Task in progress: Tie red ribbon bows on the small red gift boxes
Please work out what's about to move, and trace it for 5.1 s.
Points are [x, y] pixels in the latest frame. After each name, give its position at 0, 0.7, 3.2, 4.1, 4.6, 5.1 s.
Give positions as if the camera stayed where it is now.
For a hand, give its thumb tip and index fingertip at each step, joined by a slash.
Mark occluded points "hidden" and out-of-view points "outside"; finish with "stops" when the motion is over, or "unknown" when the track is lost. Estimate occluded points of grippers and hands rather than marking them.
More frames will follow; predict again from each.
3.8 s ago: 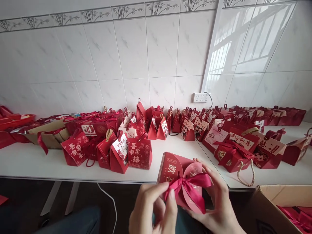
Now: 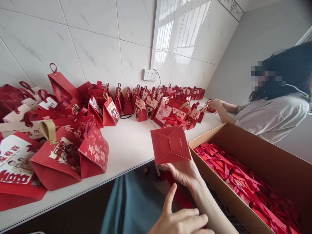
red gift box with ribbon bow: [171, 144] [175, 149] hidden hidden hidden hidden
red floral gift box with gold lettering: [94, 153] [94, 153] [94, 153] [92, 155] [153, 127] [170, 120]
red gift box with cream illustration and gold loop: [58, 160] [58, 160] [58, 160] [48, 164] [49, 164] [51, 164]
red gift box with white panel and red loop: [17, 170] [17, 170] [17, 170] outside [2, 176] [4, 176]
left hand: outside [162, 188]/[164, 181] [52, 212]/[36, 215] [35, 177]/outside unknown
right hand: [186, 145]/[165, 146] [186, 144]/[176, 146] [111, 176]/[106, 157] [100, 172]/[109, 144] [154, 138]/[161, 129] [170, 126]/[176, 121]

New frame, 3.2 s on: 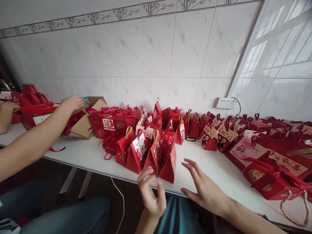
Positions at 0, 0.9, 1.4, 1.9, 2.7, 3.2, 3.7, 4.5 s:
red floral gift box with gold lettering: [169, 162] [172, 160] [233, 161] [262, 162] [265, 154] stops
red gift box with cream illustration and gold loop: [155, 157] [151, 152] [151, 152] [151, 152] [166, 163] [271, 170] [240, 152] [236, 147]
red gift box with white panel and red loop: [138, 152] [136, 148] [136, 148] [136, 148] [144, 152] hidden hidden [197, 167]
left hand: [155, 182]/[154, 177] [146, 155]/[129, 148] unknown
right hand: [185, 184]/[182, 165] [172, 175]/[181, 156] [232, 173]/[245, 168] [261, 170]/[274, 167] [176, 169]/[171, 168] [274, 190]/[288, 185] [234, 161]/[251, 164] [194, 182]/[199, 170]

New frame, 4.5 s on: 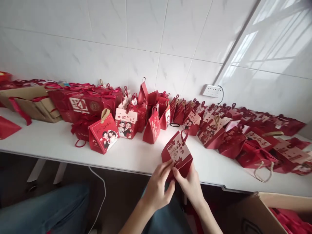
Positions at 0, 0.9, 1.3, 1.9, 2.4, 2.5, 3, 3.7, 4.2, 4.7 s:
red gift box with white panel and red loop: [177, 154] [246, 155] [255, 157] stops
red gift box with cartoon couple and gold loop: [104, 134] [104, 134] [104, 134] [110, 141] [177, 162] [184, 163] [188, 163] [191, 160] stops
left hand: [171, 179]/[175, 164] [168, 171]/[173, 171] [144, 163]/[145, 154] [101, 145]/[94, 141] [168, 165]/[166, 154] [172, 165]/[170, 154] [179, 156]/[172, 140] [186, 142]/[184, 145] stops
right hand: [173, 167]/[179, 155] [236, 161]/[262, 164] [206, 166]/[232, 157] [196, 170]/[193, 164] [196, 161]/[196, 149] [194, 153]/[194, 143] [191, 144]/[188, 146] [192, 147]/[191, 150] stops

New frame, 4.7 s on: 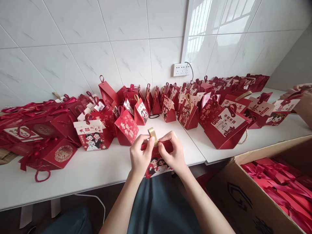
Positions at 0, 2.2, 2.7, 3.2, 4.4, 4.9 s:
red gift box with cartoon couple and gold loop: [157, 159] [160, 157] [161, 154] [163, 152] [149, 154] [151, 156]
left hand: [152, 137]/[152, 141] [85, 172]/[90, 176] [84, 172]/[86, 180] [121, 171]/[126, 167] [131, 162]/[132, 156] unknown
right hand: [160, 142]/[161, 145] [157, 167]/[168, 155] unknown

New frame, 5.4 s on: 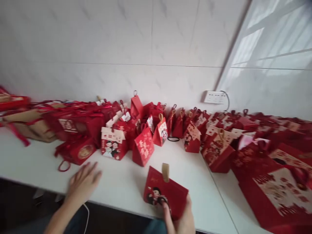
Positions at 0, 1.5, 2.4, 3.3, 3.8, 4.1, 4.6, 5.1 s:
red gift box with cartoon couple and gold loop: [165, 193] [165, 187] [169, 195] [171, 197] [167, 196] [167, 196] [173, 197] [177, 199]
right hand: [167, 202]/[178, 189] [168, 202]/[177, 188] [170, 206]/[178, 193] [170, 208]/[179, 194] [168, 207]/[176, 190] [168, 208]/[177, 191] [170, 208]/[179, 195] [171, 210]/[181, 199]

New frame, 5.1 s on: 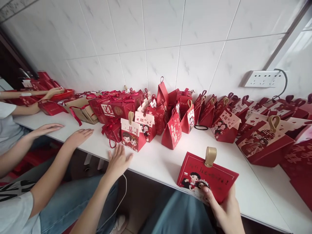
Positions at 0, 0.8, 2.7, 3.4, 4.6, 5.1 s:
red gift box with cartoon couple and gold loop: [206, 180] [202, 179] [223, 160] [223, 162] [194, 150] [195, 150]
left hand: [131, 154]/[123, 145] [131, 156]/[125, 145] [124, 160]/[121, 153] [193, 156]/[194, 143] [199, 132]/[198, 132] [199, 132]/[198, 132]

